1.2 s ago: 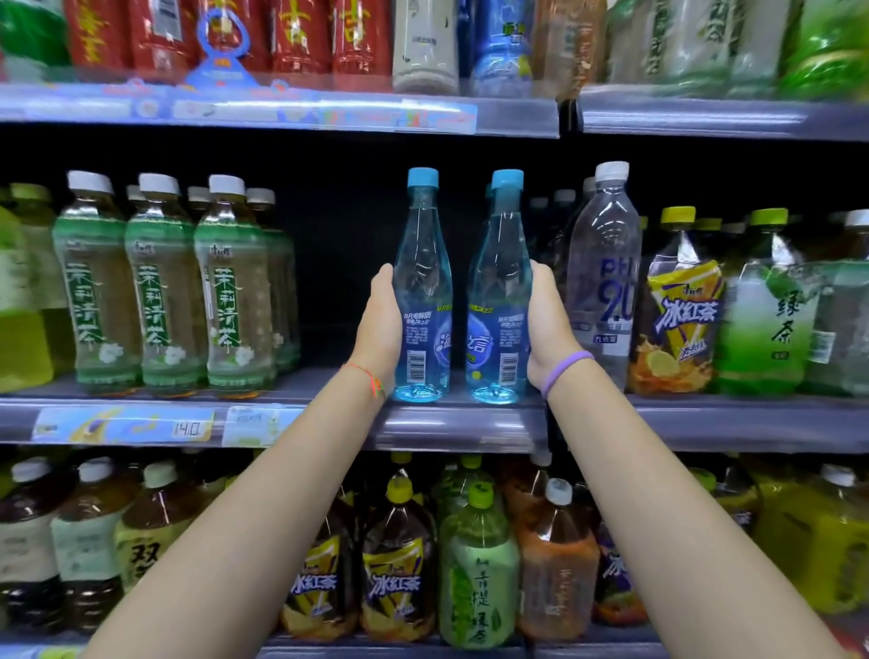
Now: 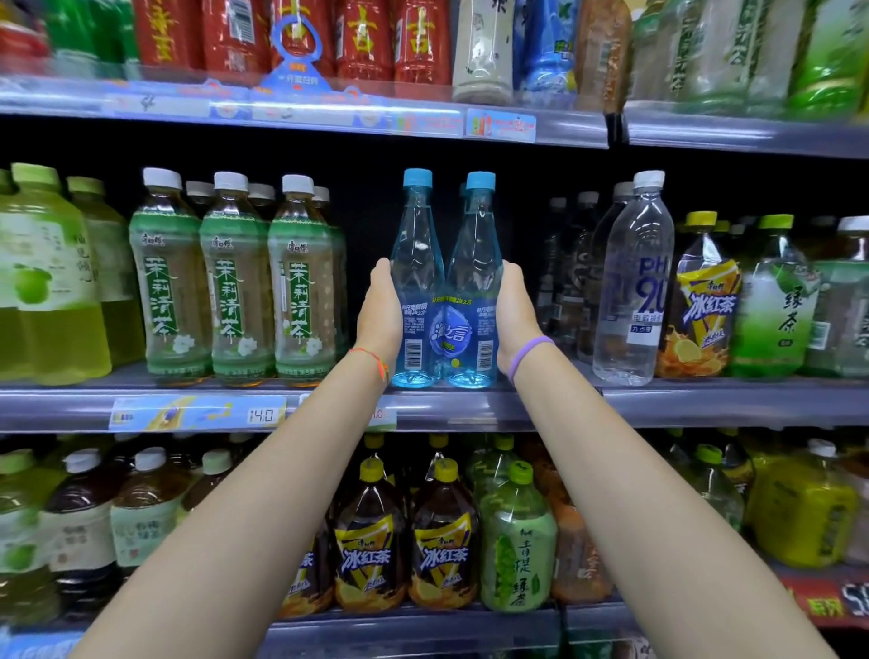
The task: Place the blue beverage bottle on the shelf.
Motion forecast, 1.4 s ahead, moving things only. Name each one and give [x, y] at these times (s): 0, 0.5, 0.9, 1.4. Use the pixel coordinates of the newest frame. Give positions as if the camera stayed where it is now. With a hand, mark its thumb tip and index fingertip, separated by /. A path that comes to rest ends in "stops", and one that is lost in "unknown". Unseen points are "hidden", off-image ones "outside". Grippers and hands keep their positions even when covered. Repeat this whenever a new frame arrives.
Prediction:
left hand: [386, 255]/[402, 277] [449, 305]/[392, 252] [433, 308]/[384, 261] [436, 343]/[380, 283]
right hand: [491, 262]/[466, 284] [448, 283]/[496, 277] [459, 288]/[500, 280] [453, 316]/[504, 294]

